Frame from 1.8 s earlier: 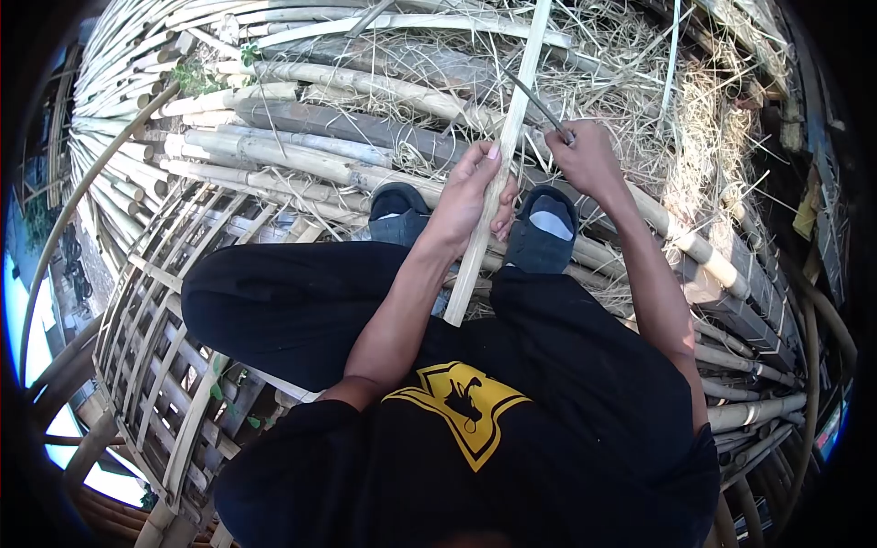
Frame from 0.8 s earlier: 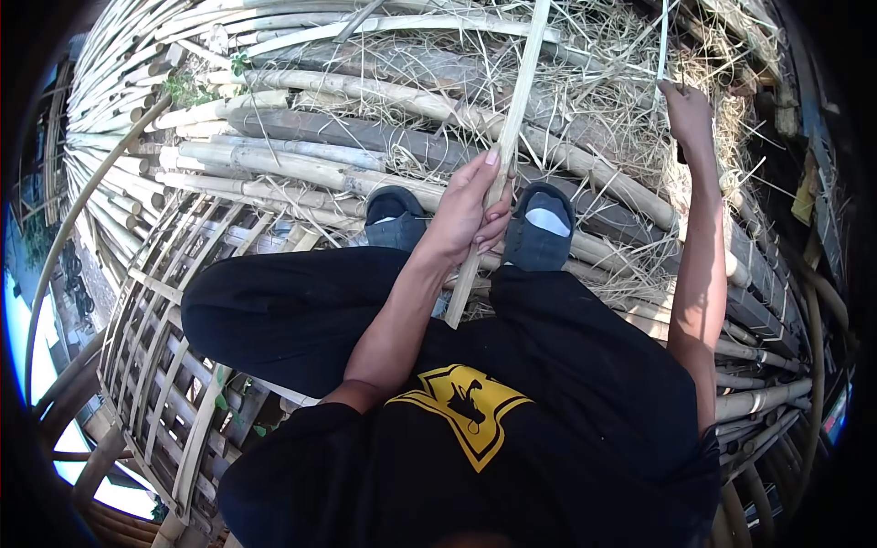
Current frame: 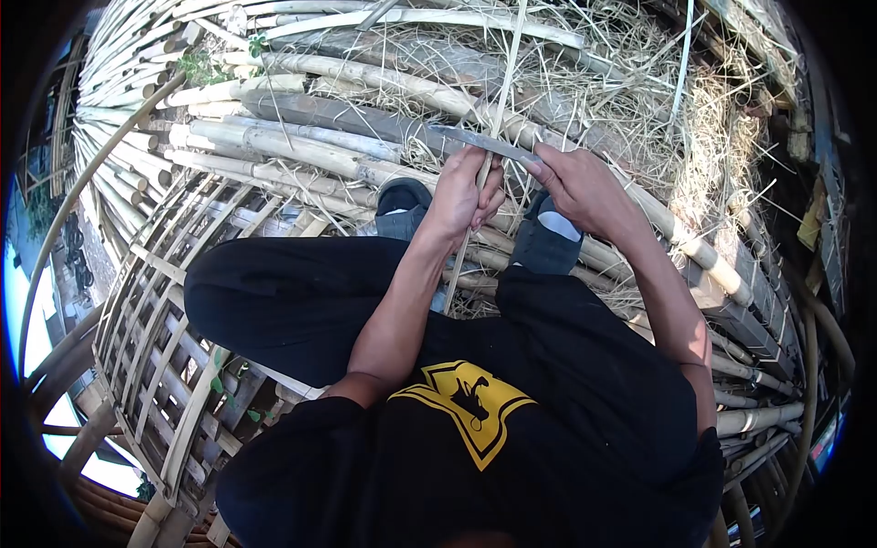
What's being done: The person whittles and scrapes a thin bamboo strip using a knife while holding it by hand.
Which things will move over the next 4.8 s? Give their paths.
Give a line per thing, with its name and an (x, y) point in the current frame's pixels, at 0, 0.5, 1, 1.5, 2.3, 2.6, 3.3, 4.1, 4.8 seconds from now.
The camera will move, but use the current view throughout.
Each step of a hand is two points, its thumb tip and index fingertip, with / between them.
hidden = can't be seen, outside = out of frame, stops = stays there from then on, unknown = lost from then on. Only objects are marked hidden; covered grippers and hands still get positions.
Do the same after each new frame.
flat pale bamboo strip: (495, 134) (505, 143) (502, 142) (500, 140) (521, 135) (539, 151) (520, 133) (518, 137) (514, 148)
knife with dark handle: (510, 151) (558, 105) (555, 130) (526, 148) (569, 132) (585, 109) (535, 144) (683, 83) (657, 67)
left hand: (480, 139)/(498, 164) (495, 150)/(507, 179) (493, 142)/(509, 168) (491, 147)/(502, 174) (513, 152)/(523, 171) (529, 166)/(538, 181) (509, 145)/(518, 172) (512, 149)/(516, 180) (505, 158)/(504, 188)
right hand: (530, 165)/(548, 166) (573, 119)/(583, 129) (574, 151)/(586, 164) (544, 154)/(562, 160) (545, 156)/(558, 171) (550, 127)/(553, 145) (552, 159)/(563, 162) (687, 96)/(677, 119) (657, 70)/(658, 97)

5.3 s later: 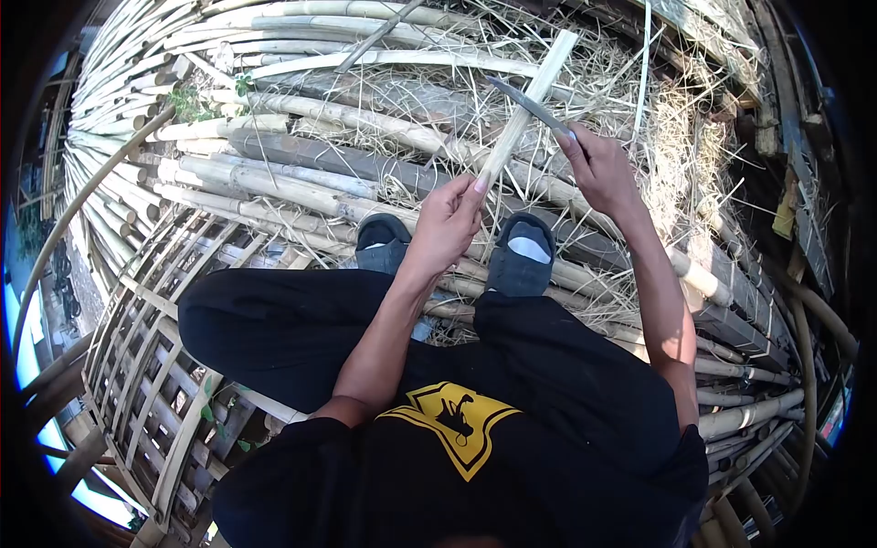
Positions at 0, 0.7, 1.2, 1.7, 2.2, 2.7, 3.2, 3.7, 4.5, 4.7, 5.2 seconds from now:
flat pale bamboo strip: (493, 167) (500, 170) (492, 170) (484, 173) (498, 180) (503, 190) (471, 178) (479, 181) (478, 177) (482, 182) (475, 175)
knife with dark handle: (547, 118) (579, 94) (547, 124) (716, 78) (602, 107) (634, 93) (488, 176) (507, 170) (492, 178) (507, 174) (608, 91)
left hand: (482, 179)/(480, 209) (479, 182)/(484, 218) (472, 180)/(472, 217) (464, 185)/(465, 221) (488, 187)/(491, 210) (505, 213)/(493, 218) (472, 193)/(466, 193) (476, 201)/(470, 205) (477, 194)/(468, 209) (481, 196)/(469, 208) (473, 195)/(467, 204)
right hand: (561, 135)/(575, 150) (589, 113)/(601, 131) (559, 138)/(584, 152) (716, 90)/(711, 105) (577, 112)/(574, 137) (610, 90)/(606, 109) (503, 192)/(522, 195) (521, 176)/(537, 174) (504, 192)/(524, 196) (520, 183)/(538, 185) (614, 111)/(620, 137)

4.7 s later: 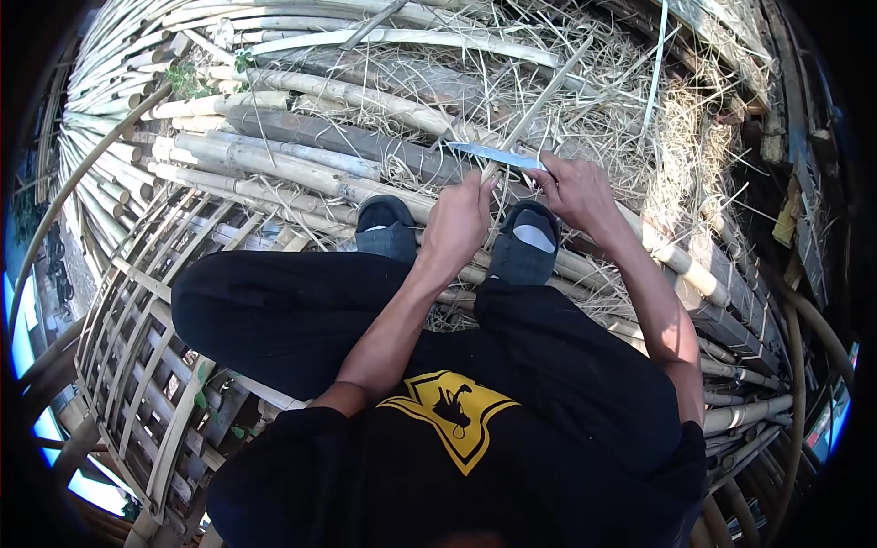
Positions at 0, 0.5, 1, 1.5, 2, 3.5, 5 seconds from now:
flat pale bamboo strip: (493, 167) (487, 160) (484, 179) (512, 180) (525, 168) (491, 166) (494, 171)
knife with dark handle: (518, 160) (627, 86) (627, 95) (617, 106) (572, 114) (656, 93) (510, 170)
left hand: (492, 181)/(479, 193) (484, 180)/(476, 189) (481, 194)/(470, 206) (512, 191)/(507, 220) (525, 192)/(526, 209) (484, 185)/(484, 178) (495, 184)/(492, 198)
right hand: (532, 171)/(549, 174) (632, 107)/(635, 132) (633, 105)/(635, 124) (601, 106)/(591, 120) (540, 126)/(541, 146) (656, 97)/(659, 119) (526, 180)/(542, 176)

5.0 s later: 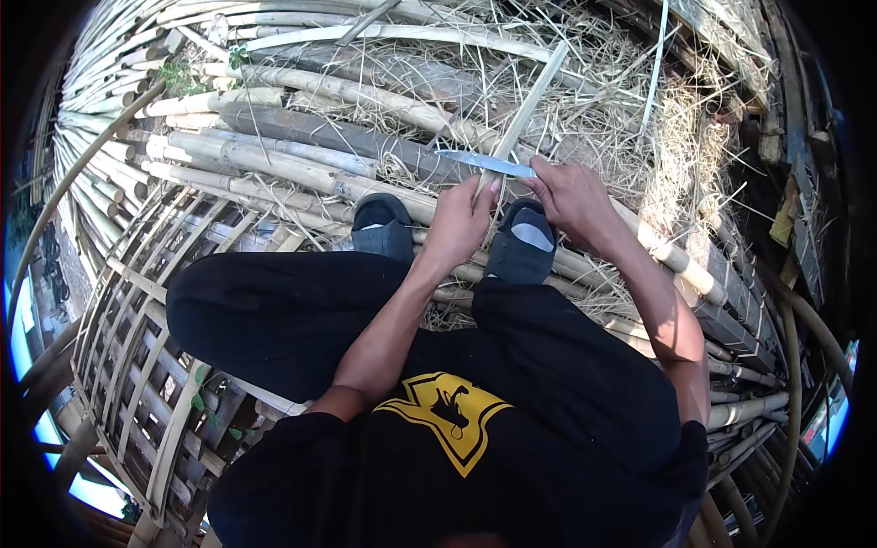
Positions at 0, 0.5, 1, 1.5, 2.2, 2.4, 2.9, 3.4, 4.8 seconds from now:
flat pale bamboo strip: (493, 170) (469, 164) (487, 163) (480, 166) (497, 177) (488, 161) (491, 165) (488, 168) (511, 163)
knife with dark handle: (510, 169) (738, 98) (520, 148) (738, 91) (648, 76) (735, 78) (523, 150) (563, 105) (574, 99)
left hand: (494, 183)/(490, 197) (474, 177)/(472, 197) (493, 174)/(489, 190) (482, 186)/(477, 203) (499, 194)/(493, 214) (495, 176)/(491, 200) (487, 167)/(495, 195) (486, 169)/(494, 194) (498, 177)/(504, 212)
right hand: (526, 179)/(542, 175) (732, 111)/(727, 121) (537, 163)/(553, 167) (733, 99)/(727, 111) (652, 83)/(657, 105) (734, 92)/(726, 109) (544, 165)/(557, 170) (574, 119)/(584, 129) (581, 116)/(589, 117)

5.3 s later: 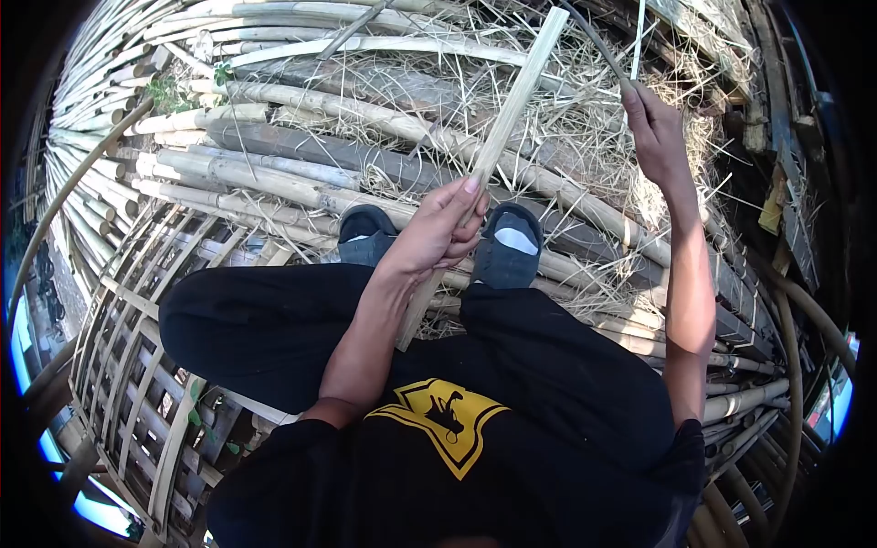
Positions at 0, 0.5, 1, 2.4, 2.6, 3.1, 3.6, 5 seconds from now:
flat pale bamboo strip: (484, 167) (486, 177) (483, 174) (468, 156) (467, 164) (458, 164) (467, 175) (513, 108)
knife with dark handle: (614, 67) (612, 63) (557, 98) (674, 40) (560, 88) (673, 63) (504, 148) (539, 137)
left hand: (473, 179)/(482, 213) (476, 192)/(477, 225) (470, 187)/(471, 224) (463, 172)/(468, 207) (466, 173)/(467, 203) (454, 178)/(450, 199) (466, 187)/(462, 210) (495, 195)/(478, 184)
right hand: (622, 88)/(620, 104) (620, 78)/(622, 95) (569, 115)/(581, 128) (678, 60)/(670, 84) (572, 106)/(586, 120) (672, 82)/(668, 106) (516, 157)/(533, 160) (523, 163)/(515, 189)

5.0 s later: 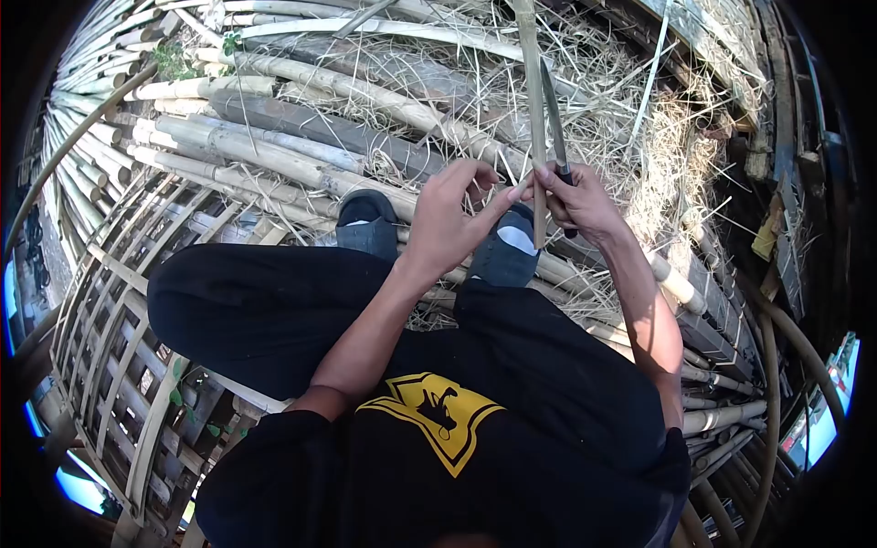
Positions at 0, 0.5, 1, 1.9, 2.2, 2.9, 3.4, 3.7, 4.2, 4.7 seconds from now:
flat pale bamboo strip: (536, 110) (518, 109) (503, 122) (489, 150) (487, 156) (507, 168) (506, 154) (502, 162) (511, 150) (504, 141)
knife with dark handle: (558, 141) (519, 142) (492, 183) (487, 190) (489, 195) (647, 148) (494, 205) (519, 173) (548, 138) (525, 154)
left hand: (510, 193)/(493, 180) (504, 201)/(512, 207) (477, 188)/(476, 190) (461, 213)/(457, 208) (462, 220)/(460, 215) (480, 215)/(475, 225) (479, 206)/(480, 218) (480, 204)/(479, 213) (478, 212)/(473, 220) (485, 193)/(478, 207)
right hand: (540, 164)/(528, 189) (502, 163)/(495, 183) (508, 196)/(524, 201) (501, 202)/(517, 208) (503, 207)/(516, 211) (646, 161)/(639, 179) (509, 218)/(520, 220) (536, 183)/(545, 188) (559, 153)/(568, 165) (534, 170)/(547, 178)

